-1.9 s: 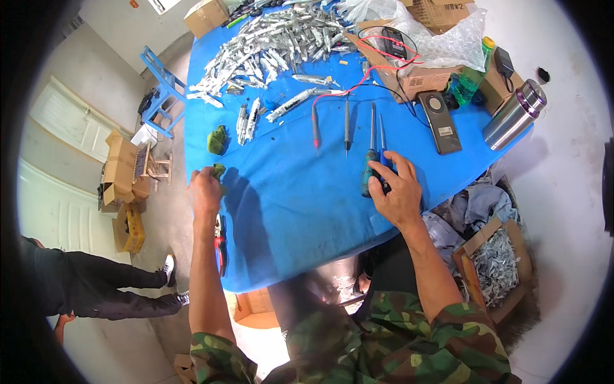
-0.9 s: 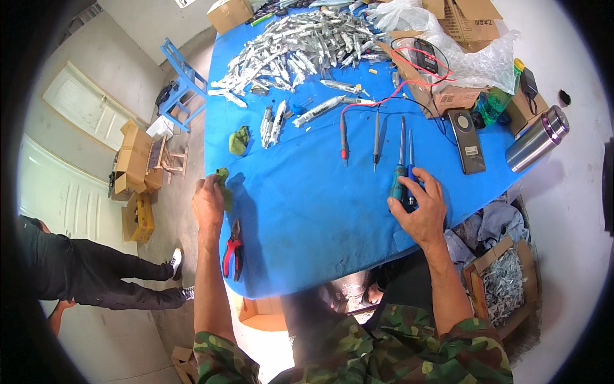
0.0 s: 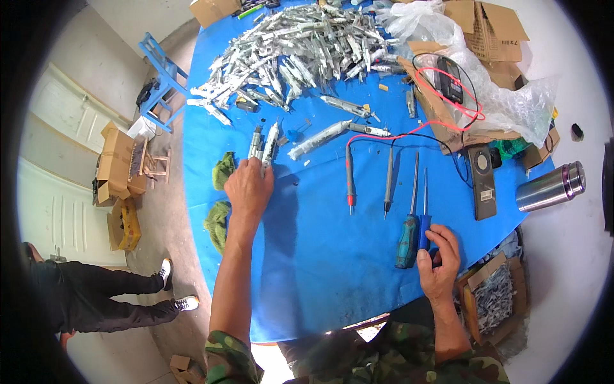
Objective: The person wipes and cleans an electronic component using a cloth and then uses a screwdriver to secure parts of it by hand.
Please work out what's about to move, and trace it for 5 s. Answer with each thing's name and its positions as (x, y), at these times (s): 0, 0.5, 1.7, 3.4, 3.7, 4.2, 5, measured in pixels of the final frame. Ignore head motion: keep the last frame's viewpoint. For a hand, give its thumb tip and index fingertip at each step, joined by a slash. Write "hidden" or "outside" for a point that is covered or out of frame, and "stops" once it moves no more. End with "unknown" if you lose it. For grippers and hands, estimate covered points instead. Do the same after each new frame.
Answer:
slim white electronic component: (271, 145) (279, 199) (325, 319) (376, 338) (382, 335) (355, 355) (349, 348)
green-handled screwdriver: (410, 227) (410, 227) (432, 197) stops
blue-handled screwdriver: (425, 222) (426, 223) hidden (448, 198) stops
left hand: (267, 167)/(258, 169) (272, 217)/(272, 219) (319, 331)/(319, 325) (373, 345)/(376, 339) (373, 344)/(373, 340) (353, 356)/(345, 346) (342, 347)/(326, 340)
right hand: (420, 254)/(429, 235) (423, 240)/(428, 228) (422, 236)/(425, 219) (399, 300)/(378, 307) (404, 300)/(382, 298) (365, 343)/(365, 335) (354, 345)/(359, 333)

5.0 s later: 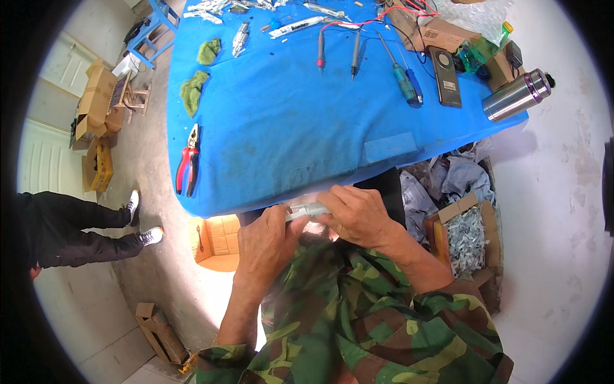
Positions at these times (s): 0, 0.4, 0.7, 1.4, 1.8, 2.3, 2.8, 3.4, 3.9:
slim white electronic component: (311, 210) (312, 212) (340, 198) (359, 188) (355, 206) (360, 192) (355, 203) (336, 218) (338, 213)
small white plastic end piece: hidden hidden (295, 225) (272, 180) (414, 176) hidden hidden hidden hidden
left hand: (302, 220)/(285, 211) (302, 224)/(285, 216) (302, 232)/(291, 227) (271, 181)/(274, 178) (410, 186)/(403, 169) (374, 195)/(372, 178) (350, 214)/(348, 201) (329, 222)/(327, 214) (325, 216)/(327, 213)
right hand: (316, 220)/(323, 202) (317, 220)/(322, 202) (333, 205)/(339, 191) (362, 194)/(349, 188) (356, 199)/(345, 195) (360, 198)/(350, 189) (348, 215)/(343, 196) (339, 224)/(336, 205) (337, 223)/(332, 206)

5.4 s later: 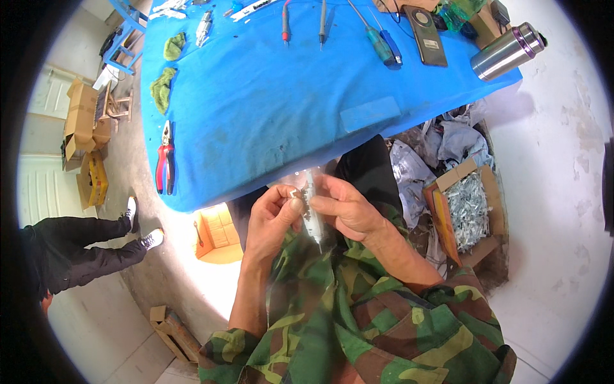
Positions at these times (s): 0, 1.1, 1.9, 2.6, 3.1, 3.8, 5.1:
green cloth: (161, 89) (161, 89) (161, 89) (161, 89) (161, 89) (166, 87) (238, 128)
slim white electronic component: (312, 211) (306, 212) (358, 174) (328, 187) (360, 178) (264, 122) (267, 131)
white plastic strip: (297, 196) (297, 203) (289, 183) (507, 208) hidden hidden hidden
left hand: (299, 199)/(297, 198) (291, 197)/(295, 200) (261, 186)/(266, 172) (466, 217)/(477, 192) (338, 168)/(339, 160) (163, 100)/(155, 92) (226, 127)/(228, 118)
right hand: (311, 196)/(303, 190) (310, 198)/(304, 191) (370, 161)/(366, 154) (339, 173)/(336, 166) (371, 173)/(371, 168) (276, 129)/(282, 121) (284, 138)/(289, 138)

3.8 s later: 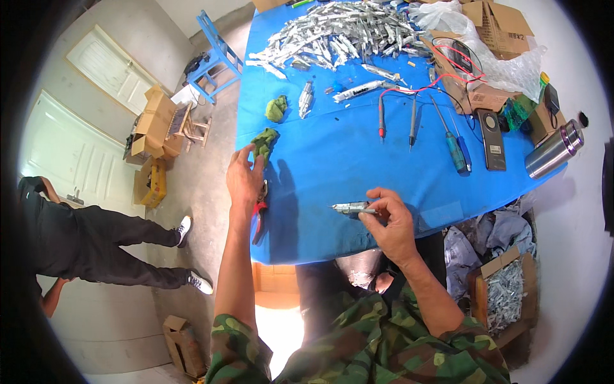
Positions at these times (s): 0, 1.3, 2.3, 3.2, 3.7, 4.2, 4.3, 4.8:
green cloth: (263, 145) (331, 207) (333, 214) stops
left hand: (260, 157)/(252, 146) (321, 204)/(324, 197) unknown
right hand: (364, 217)/(370, 211) (367, 224)/(372, 225) (371, 221)/(375, 222) (372, 220)/(377, 220) stops

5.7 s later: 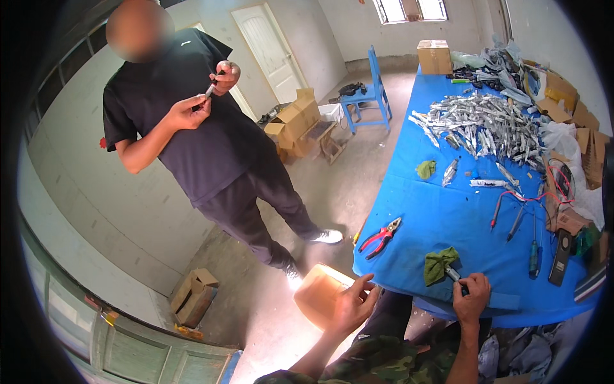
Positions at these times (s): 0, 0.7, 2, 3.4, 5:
green cloth: (438, 265) (438, 265) (458, 266) (448, 258) (453, 266)
left hand: (376, 290)/(370, 275) (422, 268)/(418, 256) (444, 280)/(451, 266) (437, 265)/(440, 258) (446, 278)/(450, 267)

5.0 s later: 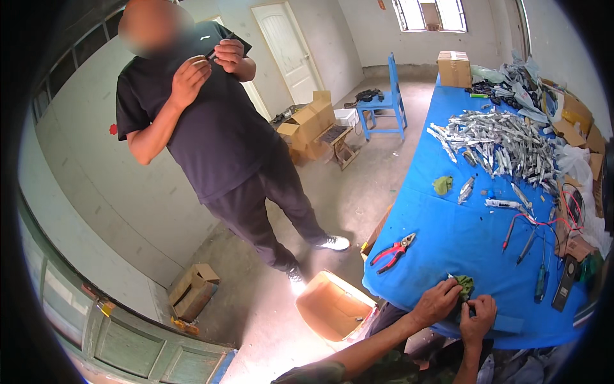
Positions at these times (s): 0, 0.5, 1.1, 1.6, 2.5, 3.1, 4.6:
green cloth: (462, 286) (462, 286) (462, 285) (447, 270) (462, 287) (456, 279) (443, 273)
left hand: (454, 297)/(459, 286) (453, 297)/(458, 285) (451, 301)/(460, 286) (438, 282)/(446, 273) (451, 298)/(458, 287) (447, 292)/(454, 281) (437, 278)/(437, 270)

